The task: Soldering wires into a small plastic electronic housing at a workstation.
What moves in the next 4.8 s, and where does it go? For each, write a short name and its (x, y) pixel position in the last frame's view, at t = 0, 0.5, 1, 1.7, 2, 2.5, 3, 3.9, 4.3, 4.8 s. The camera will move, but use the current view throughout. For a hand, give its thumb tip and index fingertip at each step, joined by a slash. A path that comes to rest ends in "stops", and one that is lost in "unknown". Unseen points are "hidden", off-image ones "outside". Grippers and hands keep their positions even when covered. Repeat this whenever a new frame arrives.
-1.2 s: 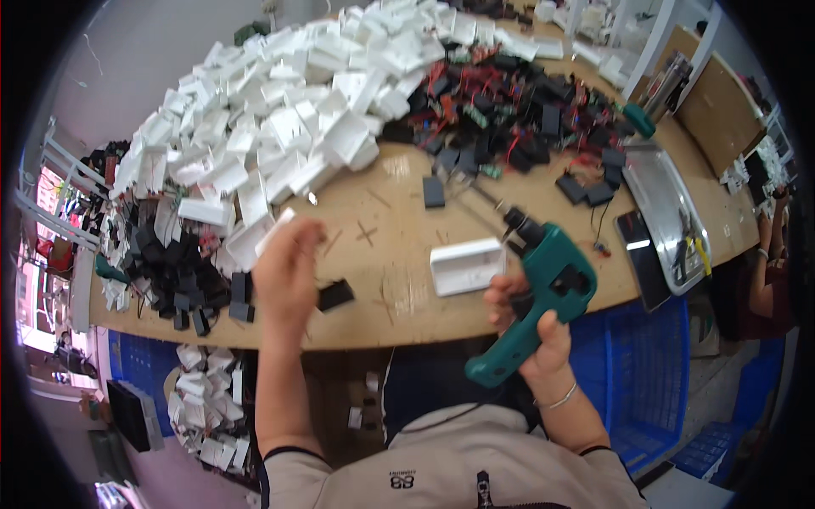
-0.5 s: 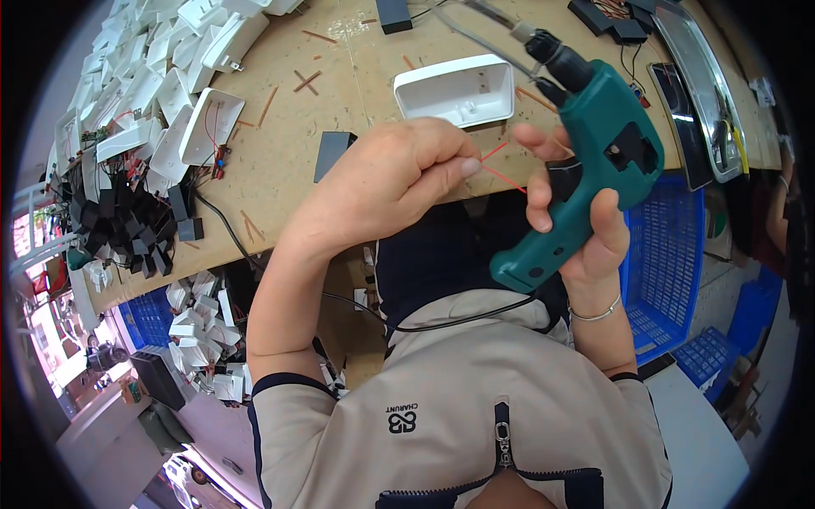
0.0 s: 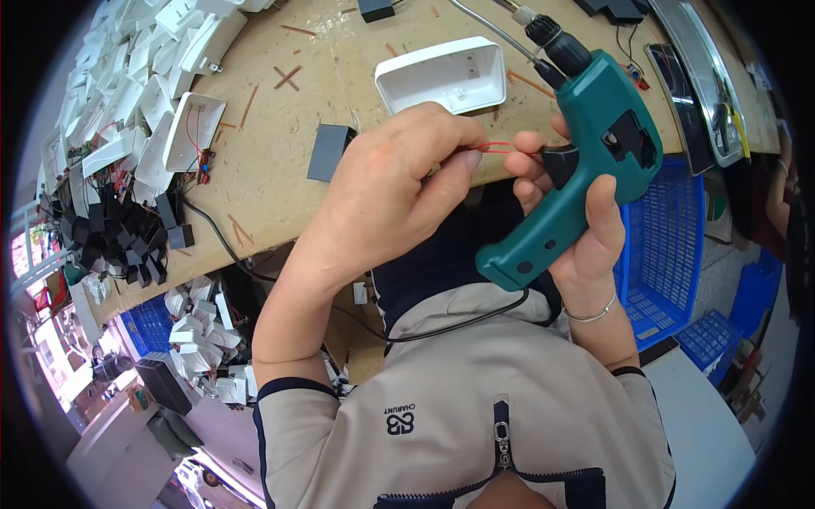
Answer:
green soldering gun: (601, 134) (604, 113) (609, 105) (628, 251) (617, 233) (610, 209) (615, 205) (617, 204) (618, 208) (614, 203)
white plastic housing: (442, 78) (442, 78) (442, 78) (462, 72) stops
left hand: (467, 154)/(474, 144) (465, 139)/(468, 130) (452, 122)/(453, 105) (451, 84)/(446, 76) (450, 84)/(445, 75) (459, 86)/(454, 78) stops
right hand: (617, 179)/(552, 113) (615, 152)/(554, 93) (617, 132)/(570, 79) (595, 308)/(597, 239) (581, 288)/(593, 223) (572, 271)/(592, 200) stops

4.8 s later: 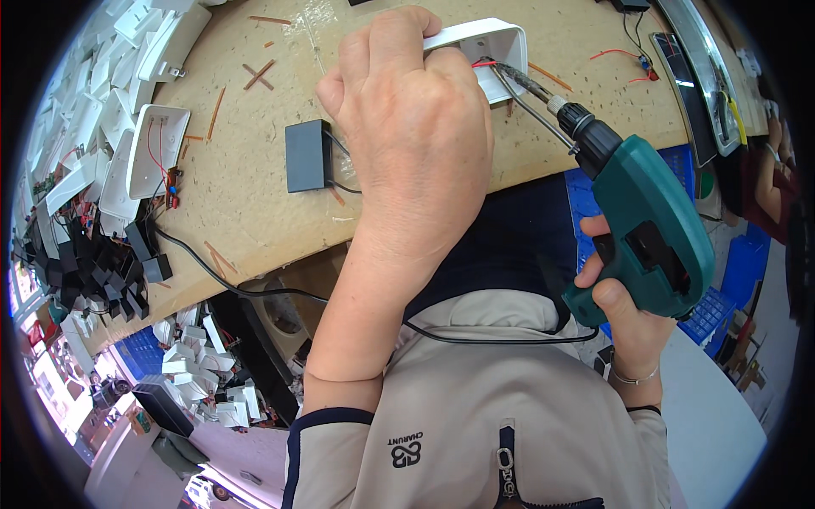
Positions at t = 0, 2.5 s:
green soldering gun: (643, 207) (666, 244)
right hand: (603, 283)/(616, 203) (627, 321)/(629, 228)

